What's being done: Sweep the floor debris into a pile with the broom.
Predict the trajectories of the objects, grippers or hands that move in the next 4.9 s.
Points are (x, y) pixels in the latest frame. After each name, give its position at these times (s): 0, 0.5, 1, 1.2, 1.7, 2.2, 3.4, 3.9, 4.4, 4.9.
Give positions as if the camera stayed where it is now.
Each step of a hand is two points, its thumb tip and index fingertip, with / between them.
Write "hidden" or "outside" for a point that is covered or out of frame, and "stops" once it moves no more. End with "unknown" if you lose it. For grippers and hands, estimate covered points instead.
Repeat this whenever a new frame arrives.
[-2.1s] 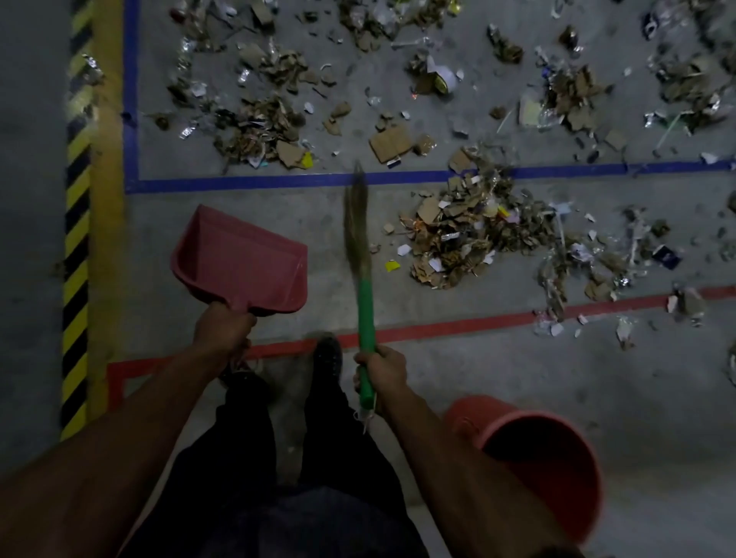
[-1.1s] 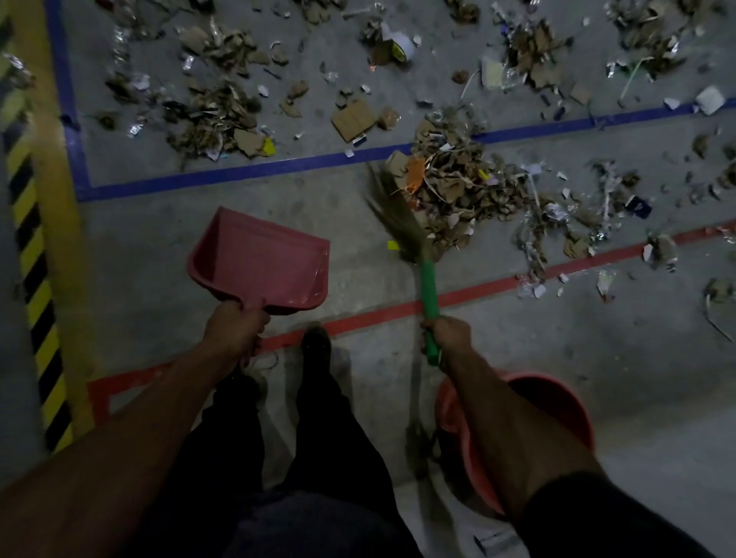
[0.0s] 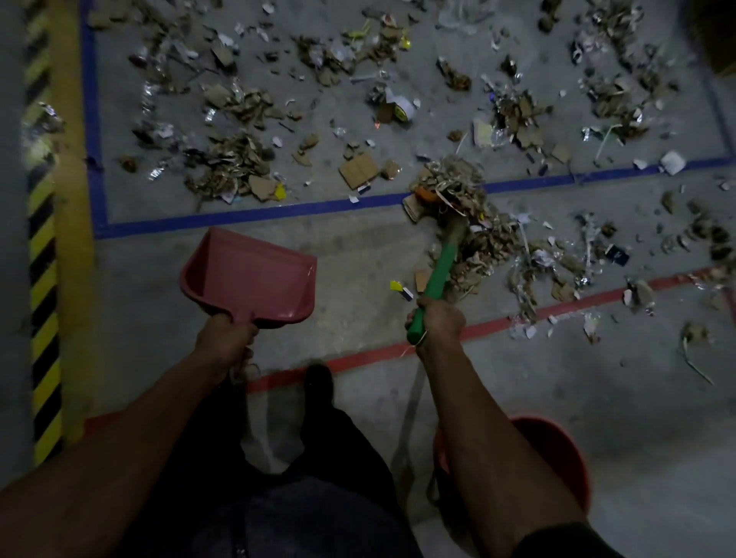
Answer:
red plastic dustpan: (250, 281) (123, 226) outside outside outside outside outside (45, 120) (137, 81) (122, 96)
grass broom with green handle: (450, 251) (285, 216) (94, 162) (33, 155) (74, 156) (27, 145) (81, 179) (221, 124) (333, 112) (246, 133)
left hand: (252, 329)/(249, 329) (124, 274)/(124, 275) outside outside outside outside outside (49, 174)/(44, 171) (136, 130)/(135, 125) (117, 149)/(117, 146)
right hand: (417, 302)/(421, 300) (261, 260)/(268, 259) (54, 247)/(91, 236) (15, 243)/(50, 225) (67, 221)/(95, 214) (4, 228)/(45, 208) (61, 249)/(98, 237) (210, 172)/(214, 174) (314, 146)/(321, 152) (217, 182)/(230, 179)

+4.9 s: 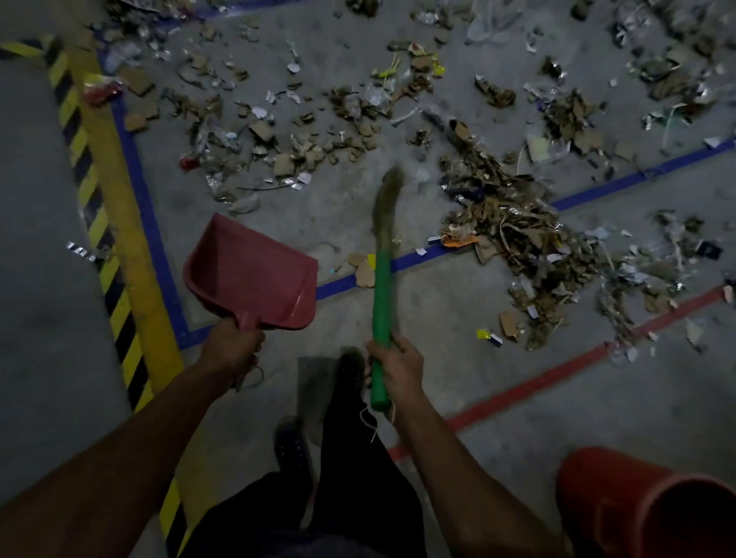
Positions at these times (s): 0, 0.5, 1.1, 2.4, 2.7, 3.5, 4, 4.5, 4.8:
red plastic dustpan: (252, 276) (200, 350) (167, 373) outside outside outside outside outside (40, 57)
grass broom with green handle: (383, 282) (399, 335) (295, 352) outside outside outside (10, 138) (171, 88) (270, 55)
left hand: (258, 335)/(260, 333) (207, 415)/(210, 409) (179, 444)/(177, 441) outside outside outside outside outside (43, 105)/(35, 103)
right hand: (367, 347)/(375, 336) (394, 406)/(397, 400) (308, 446)/(326, 412) (79, 366)/(84, 334) (19, 328)/(32, 316) (10, 263)/(40, 251) (3, 212)/(19, 204) (162, 144)/(162, 139) (259, 108)/(258, 102)

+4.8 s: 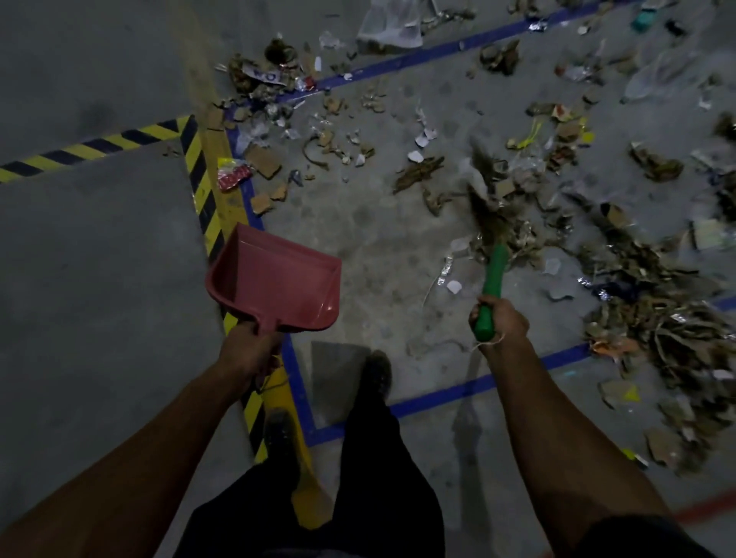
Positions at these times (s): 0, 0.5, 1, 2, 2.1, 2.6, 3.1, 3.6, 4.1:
red plastic dustpan: (276, 282) (316, 261) (320, 279) (267, 374) (262, 382) (164, 404) (64, 351) (51, 224) (70, 149)
grass broom with green handle: (499, 251) (464, 280) (547, 282) (458, 430) (429, 441) (362, 425) (183, 287) (184, 198) (267, 137)
left hand: (279, 334)/(277, 340) (316, 317)/(314, 320) (320, 334)/(318, 340) (264, 430)/(260, 436) (259, 437)/(256, 442) (177, 456)/(168, 467) (91, 400)/(86, 410) (78, 265)/(72, 272) (92, 199)/(84, 199)
right hand: (477, 306)/(482, 306) (440, 357)/(445, 349) (507, 345)/(510, 342) (422, 500)/(428, 497) (406, 516)/(410, 512) (340, 482)/(333, 497) (226, 383)/(229, 376) (202, 262)/(214, 264) (252, 216)/(281, 194)

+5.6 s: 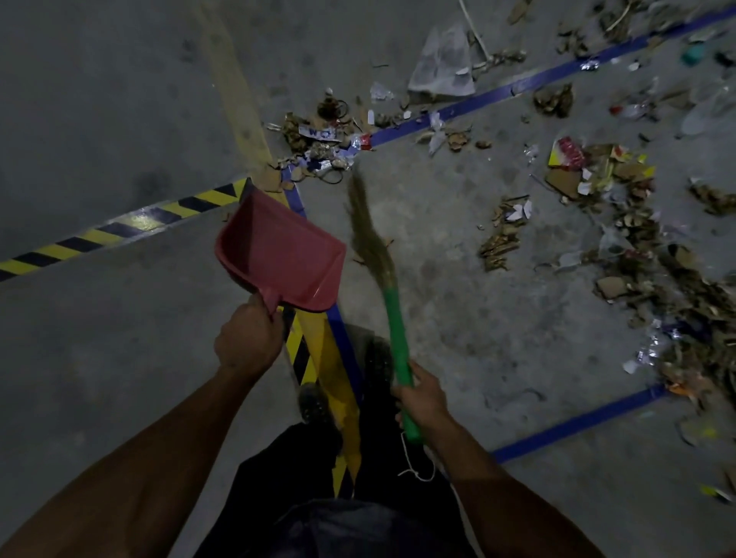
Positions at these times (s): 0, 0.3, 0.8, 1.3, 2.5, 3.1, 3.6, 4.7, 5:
red plastic dustpan: (279, 251) (296, 256) (303, 263) (267, 249) (81, 215) (76, 212) (95, 230) (125, 184) (143, 164)
grass broom with green handle: (392, 301) (472, 291) (450, 298) (468, 267) (250, 194) (184, 258) (265, 219) (237, 168) (283, 130)
left hand: (276, 310)/(260, 309) (282, 314)/(268, 316) (286, 314)/(268, 306) (265, 309)/(252, 285) (94, 263)/(90, 248) (94, 260)/(86, 245) (111, 274)/(103, 260) (131, 235)/(131, 213) (141, 217)/(144, 191)
right hand: (394, 393)/(407, 360) (455, 363)/(474, 346) (434, 378)/(452, 357) (444, 344)/(470, 316) (264, 268)/(282, 242) (242, 316)/(243, 291) (290, 300)/(301, 267) (251, 237)/(268, 215) (282, 192)/(299, 181)

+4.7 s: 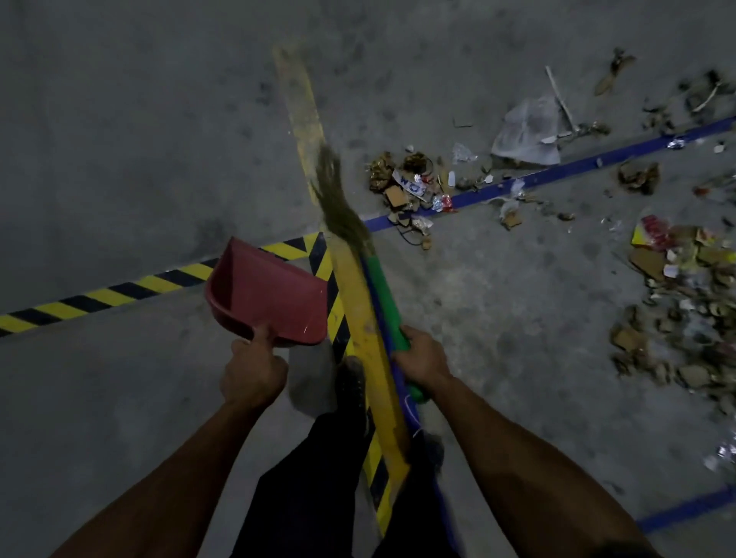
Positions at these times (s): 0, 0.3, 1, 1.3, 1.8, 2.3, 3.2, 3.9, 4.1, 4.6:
red plastic dustpan: (267, 296) (281, 268) (301, 261) (296, 271) (297, 268) (308, 275) (471, 260) (606, 237) (607, 242) (571, 284)
grass broom with green handle: (375, 270) (423, 229) (422, 277) (443, 291) (431, 299) (446, 344) (581, 296) outside outside (697, 340)
translucent white plastic bag: (529, 132) (529, 132) (529, 132) (529, 132) (529, 132) (529, 132) (529, 132) (666, 128) (631, 130) (631, 130)
left hand: (274, 359)/(269, 326) (280, 331)/(279, 297) (299, 325)/(296, 298) (293, 332)/(290, 298) (295, 331)/(292, 301) (304, 337)/(303, 310) (466, 325)/(458, 298) (601, 294)/(589, 264) (598, 303)/(587, 266) (556, 346)/(550, 310)
right hand: (394, 356)/(402, 323) (421, 299)/(431, 283) (405, 369)/(424, 337) (431, 371)/(452, 348) (425, 409)/(443, 371) (466, 455)/(473, 418) (594, 378)/(598, 354) (731, 317)/(731, 316) outside (678, 414)/(678, 400)

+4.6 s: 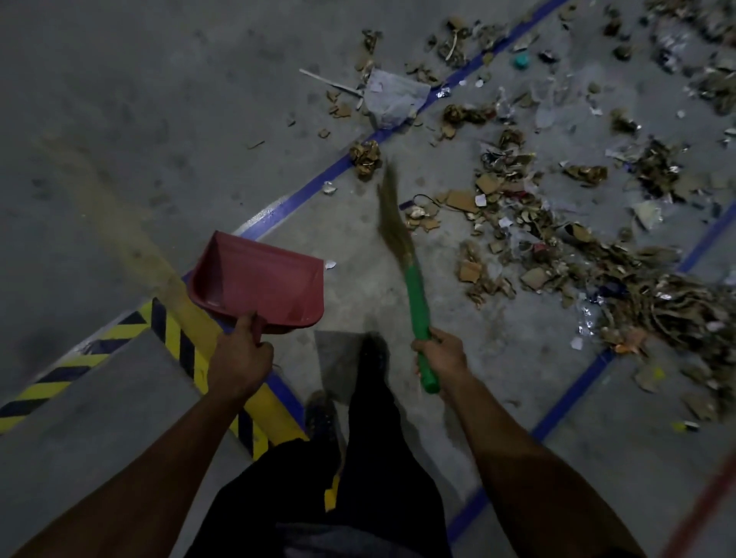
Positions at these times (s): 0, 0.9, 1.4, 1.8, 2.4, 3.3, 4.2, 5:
red plastic dustpan: (258, 283) (205, 334) (204, 335) (204, 296) (254, 182) (233, 82) (184, 18) outside
grass broom with green handle: (413, 276) (318, 360) (424, 321) (312, 249) (394, 135) (340, 77) (302, 34) outside
left hand: (261, 344)/(254, 312) (214, 397)/(208, 363) (217, 398)/(209, 366) (221, 354)/(211, 327) (272, 228)/(258, 210) (256, 130)/(241, 117) (197, 52)/(190, 44) (228, 22)/(224, 10)
right hand: (412, 348)/(425, 331) (335, 454)/(345, 411) (418, 386)/(438, 357) (351, 334)/(352, 298) (404, 190)/(408, 187) (367, 147)/(376, 130) (309, 93)/(326, 88) (364, 26)/(374, 32)

